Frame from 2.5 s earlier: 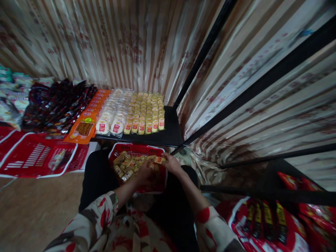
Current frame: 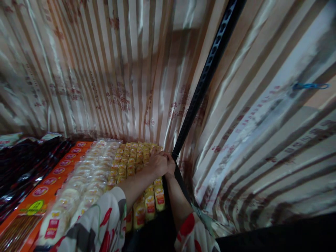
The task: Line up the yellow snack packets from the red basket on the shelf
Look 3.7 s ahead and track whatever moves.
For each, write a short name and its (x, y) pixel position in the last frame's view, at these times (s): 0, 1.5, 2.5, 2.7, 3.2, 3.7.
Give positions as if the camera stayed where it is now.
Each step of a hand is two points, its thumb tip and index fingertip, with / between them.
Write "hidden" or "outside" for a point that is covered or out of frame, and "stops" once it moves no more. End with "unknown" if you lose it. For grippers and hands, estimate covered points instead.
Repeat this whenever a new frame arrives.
yellow snack packet: hidden outside (172, 238) (176, 194) (174, 161) (171, 161)
right hand: (164, 158)/(162, 155) outside (175, 230)/(172, 210) (177, 194)/(176, 182) (177, 167)/(181, 159) (171, 161)/(174, 155)

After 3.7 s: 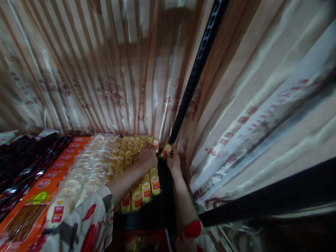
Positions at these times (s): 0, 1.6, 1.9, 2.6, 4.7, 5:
yellow snack packet: (166, 150) (156, 145) stops
yellow snack packet: hidden hidden hidden outside (156, 153) (156, 152)
left hand: (155, 154)/(158, 152) (163, 212)/(171, 207) outside outside (164, 181)/(167, 169) (170, 208)/(177, 199)
right hand: (167, 151)/(170, 145) (174, 180)/(173, 172) outside outside (160, 154)/(158, 154) (164, 158)/(164, 154)

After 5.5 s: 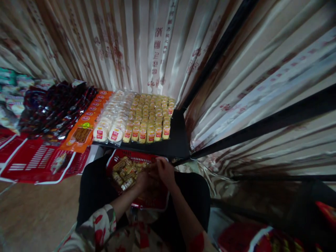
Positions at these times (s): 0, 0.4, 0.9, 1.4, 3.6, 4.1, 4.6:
yellow snack packet: hidden hidden hidden (176, 146) (171, 114) stops
right hand: (158, 161)/(155, 160) (155, 175)/(151, 172) (154, 173)/(153, 169) (173, 151)/(175, 144) (173, 150)/(170, 148) (152, 183)/(150, 176) (156, 176)/(154, 169)

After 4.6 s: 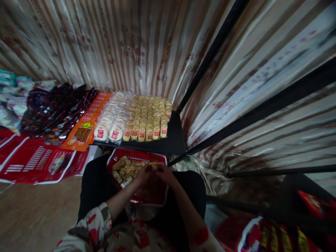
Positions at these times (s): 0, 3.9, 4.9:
yellow snack packet: (153, 167) (169, 116) (167, 115)
left hand: (150, 172)/(155, 167) (164, 141)/(169, 134) (168, 139)/(170, 133)
right hand: (155, 172)/(154, 165) (179, 119)/(172, 116) (172, 105)/(165, 106)

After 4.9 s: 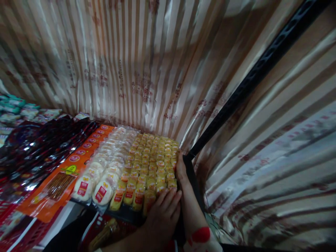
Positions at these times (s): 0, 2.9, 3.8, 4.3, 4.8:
left hand: (178, 216)/(181, 202) (183, 155)/(181, 149) outside outside unknown
right hand: (181, 152)/(171, 150) (190, 161)/(186, 156) outside unknown

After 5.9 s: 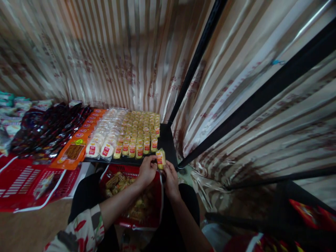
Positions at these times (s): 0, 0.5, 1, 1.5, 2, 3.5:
yellow snack packet: (161, 159) (163, 151) (166, 135) (159, 133) stops
left hand: (154, 164)/(157, 158) (161, 154)/(163, 149) (166, 142)/(167, 139) (163, 148)/(165, 141) (162, 158)/(167, 156) (139, 190)/(142, 185)
right hand: (164, 165)/(163, 161) (168, 156)/(167, 151) (165, 139)/(167, 137) (161, 138)/(161, 135) (160, 137)/(161, 137) (143, 185)/(142, 187)

